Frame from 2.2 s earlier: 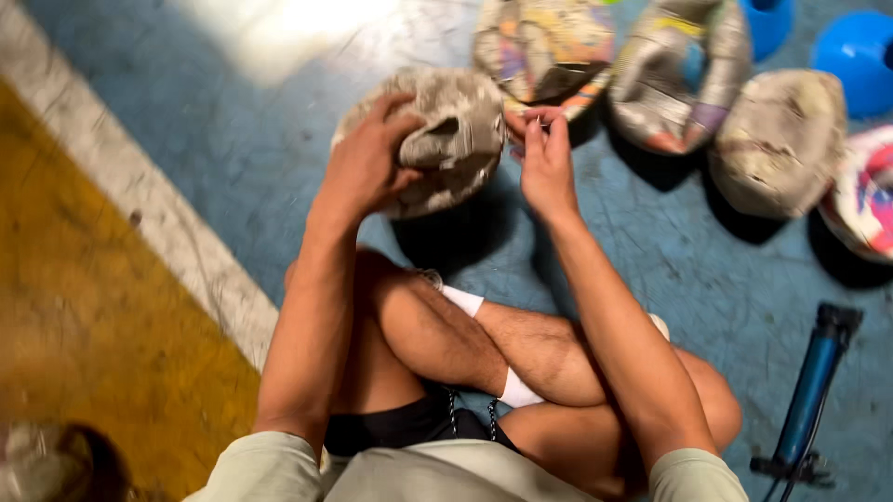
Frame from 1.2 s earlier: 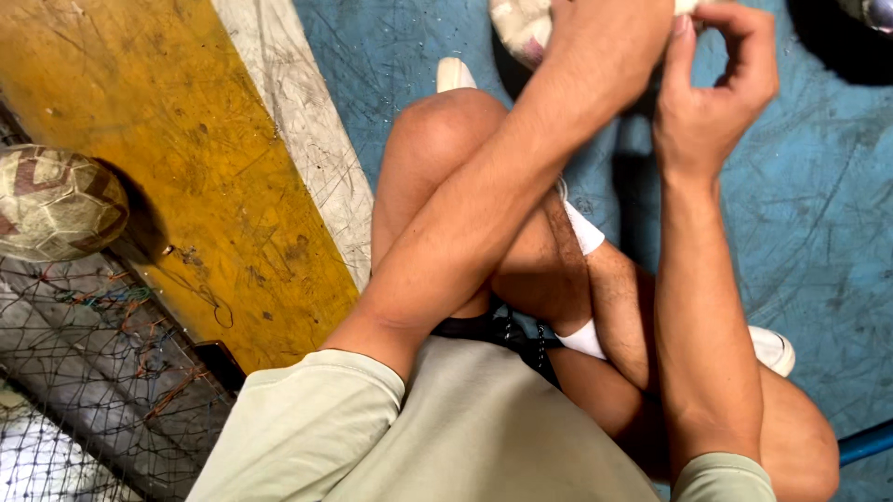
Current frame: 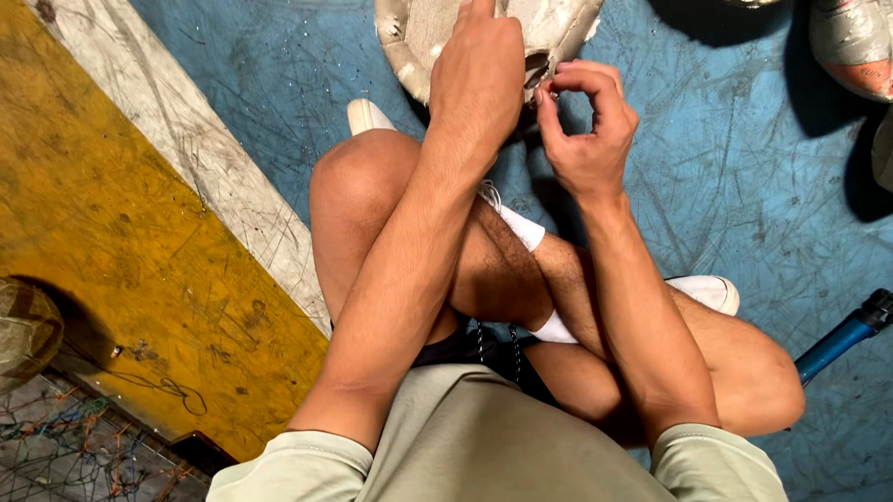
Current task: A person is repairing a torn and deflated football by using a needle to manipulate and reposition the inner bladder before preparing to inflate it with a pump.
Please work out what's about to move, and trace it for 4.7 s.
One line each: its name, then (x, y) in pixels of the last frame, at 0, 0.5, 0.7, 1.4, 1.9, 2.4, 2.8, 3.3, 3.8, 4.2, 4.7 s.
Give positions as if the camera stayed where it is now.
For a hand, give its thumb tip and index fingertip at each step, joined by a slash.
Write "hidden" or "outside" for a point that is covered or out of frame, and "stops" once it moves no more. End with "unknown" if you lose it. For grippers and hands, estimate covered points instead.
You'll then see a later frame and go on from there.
torn deflated off-white football: (488, 28) (494, 9) (491, 6) outside outside (657, 150) (677, 278) (710, 265) (766, 266) (769, 254) (787, 234)
small metal inflation needle: (546, 91) (542, 91) (538, 89) (537, 90) hidden hidden hidden hidden (775, 257) (816, 261) (825, 264)
left hand: (501, 68)/(502, 60) (507, 64)/(510, 55) (500, 47)/(508, 48) (508, 50)/(513, 40) (523, 42)/(518, 43) (641, 163)/(633, 139) (687, 269)/(676, 243) (733, 268)/(721, 248) (801, 324)/(810, 268) (733, 296)/(836, 247) (746, 249)/(788, 248)
right hand: (546, 86)/(557, 83) (547, 87)/(555, 86) (543, 90)/(547, 88) (541, 89)/(541, 82) (543, 94)/(551, 77) (665, 204)/(683, 184) (677, 289)/(702, 264) (706, 284)/(719, 276) (765, 264)/(773, 257) (817, 260)/(820, 258) (825, 264)/(823, 261)

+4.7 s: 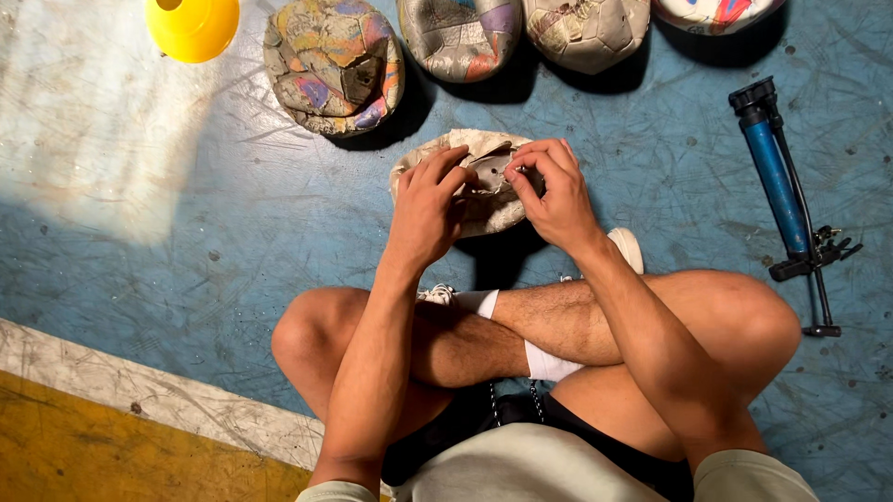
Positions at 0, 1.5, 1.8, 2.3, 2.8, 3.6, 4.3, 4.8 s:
torn deflated off-white football: (467, 181) (470, 168) stops
left hand: (468, 205)/(472, 187) (486, 205)/(482, 182) (482, 208)/(481, 181) (483, 204)/(488, 181) (478, 202)/(491, 186) (480, 204)/(492, 189) (480, 208)/(483, 179) (479, 209)/(486, 187)

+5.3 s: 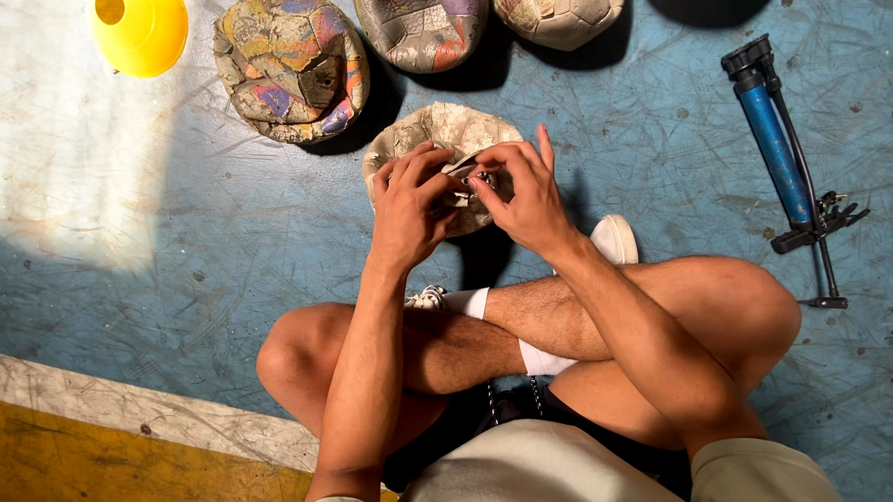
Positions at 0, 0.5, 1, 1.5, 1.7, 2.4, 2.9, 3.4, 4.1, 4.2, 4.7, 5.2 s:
torn deflated off-white football: (445, 167) (445, 168) (447, 168) (469, 189) (488, 202) (468, 185) (475, 170) (479, 176) (477, 164) (477, 162) (473, 159) (470, 159)
small metal inflation needle: (480, 177) (468, 180) (471, 176) (485, 189) (538, 173) (547, 120) (517, 97) (505, 118) (486, 175) (484, 174) (488, 177) (487, 184)
left hand: (458, 216)/(462, 192) (457, 214)/(457, 192) (461, 214)/(455, 196) (493, 224)/(472, 203) (513, 229)/(484, 214) (496, 207)/(485, 197) (507, 206)/(487, 148) (521, 220)/(483, 147) (480, 181)/(469, 146) (477, 177)/(469, 150) (475, 173)/(465, 143) (473, 172)/(461, 142)
right hand: (472, 180)/(468, 162) (473, 183)/(470, 178) (473, 183)/(472, 165) (493, 185)/(485, 177) (519, 178)/(525, 171) (528, 147)/(544, 121) (512, 142)/(521, 104) (512, 145)/(508, 122) (488, 173)/(486, 171) (488, 171)/(486, 170) (483, 183)/(485, 172) (489, 182)/(485, 181)

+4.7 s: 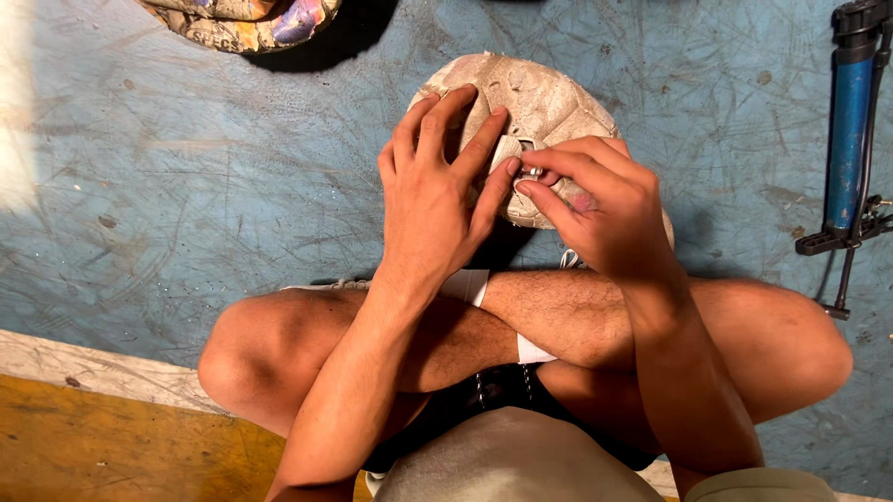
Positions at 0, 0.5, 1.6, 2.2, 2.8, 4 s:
left hand: (514, 161)/(506, 113) (512, 161)/(501, 112) (509, 170)/(506, 114) (505, 164)/(491, 109) (483, 184)/(516, 149) (484, 198)/(506, 151)
right hand: (523, 177)/(530, 165) (530, 175)/(528, 176) (523, 173)/(515, 161) (554, 182)/(548, 173) (522, 176)/(525, 168) (526, 168)/(529, 163)

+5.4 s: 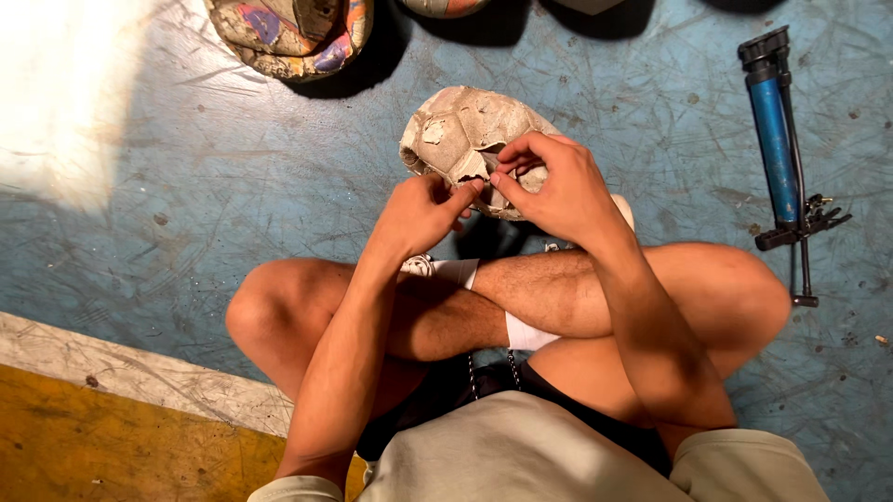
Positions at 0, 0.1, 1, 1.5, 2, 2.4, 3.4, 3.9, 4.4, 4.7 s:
torn deflated off-white football: (480, 151) (482, 158) (485, 169) (485, 172) (476, 177) (471, 177) (466, 174) (461, 176) stops
small metal inflation needle: (490, 179) (489, 186) (486, 213) (484, 214) (477, 213) (467, 215) (469, 211) hidden hidden hidden
left hand: (481, 182)/(458, 212) (481, 190)/(467, 210) (488, 217)/(462, 215) (487, 218)/(462, 217) (469, 216)/(449, 211) (465, 214)/(455, 213) (475, 215)/(459, 221) (466, 215)/(454, 220) (458, 214)/(441, 217) (456, 215)/(441, 217)
right hand: (496, 176)/(498, 160) (497, 187)/(500, 167) (497, 219)/(493, 205) (493, 216)/(487, 205) (480, 217)/(476, 206) (470, 220)/(480, 178) (479, 214)/(504, 132) (469, 215)/(495, 132) (458, 215)/(489, 152) (455, 214)/(490, 162)

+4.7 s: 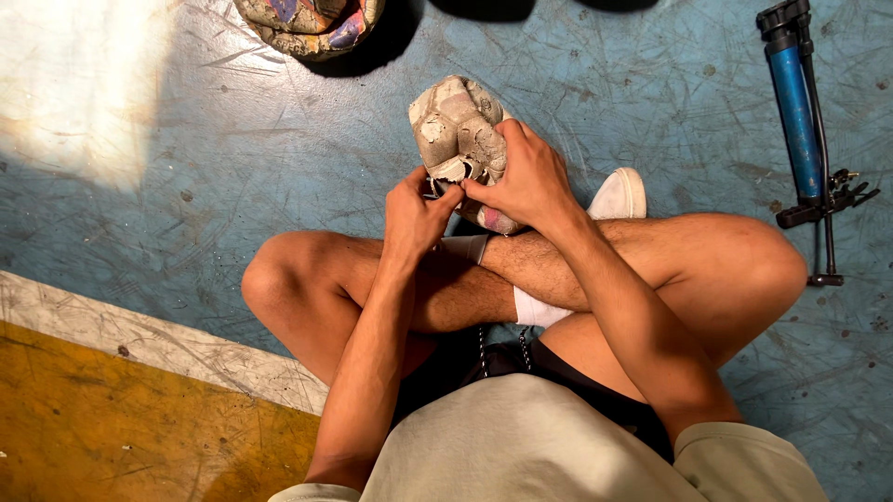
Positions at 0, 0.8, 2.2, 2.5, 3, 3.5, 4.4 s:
torn deflated off-white football: (467, 151) (467, 150) (483, 124) (482, 119) (481, 117) (480, 117) (488, 127)
left hand: (462, 184)/(449, 188) (454, 181)/(445, 182) (470, 148)/(461, 170) (465, 143)/(458, 167) (465, 140)/(463, 158) (467, 140)/(465, 159) (492, 159)/(482, 154)
right hand: (462, 182)/(497, 132) (461, 179)/(494, 138) (497, 165)/(500, 156) (494, 159)/(498, 152) (494, 154)/(500, 150) (490, 155)/(502, 152) (509, 163)/(527, 159)

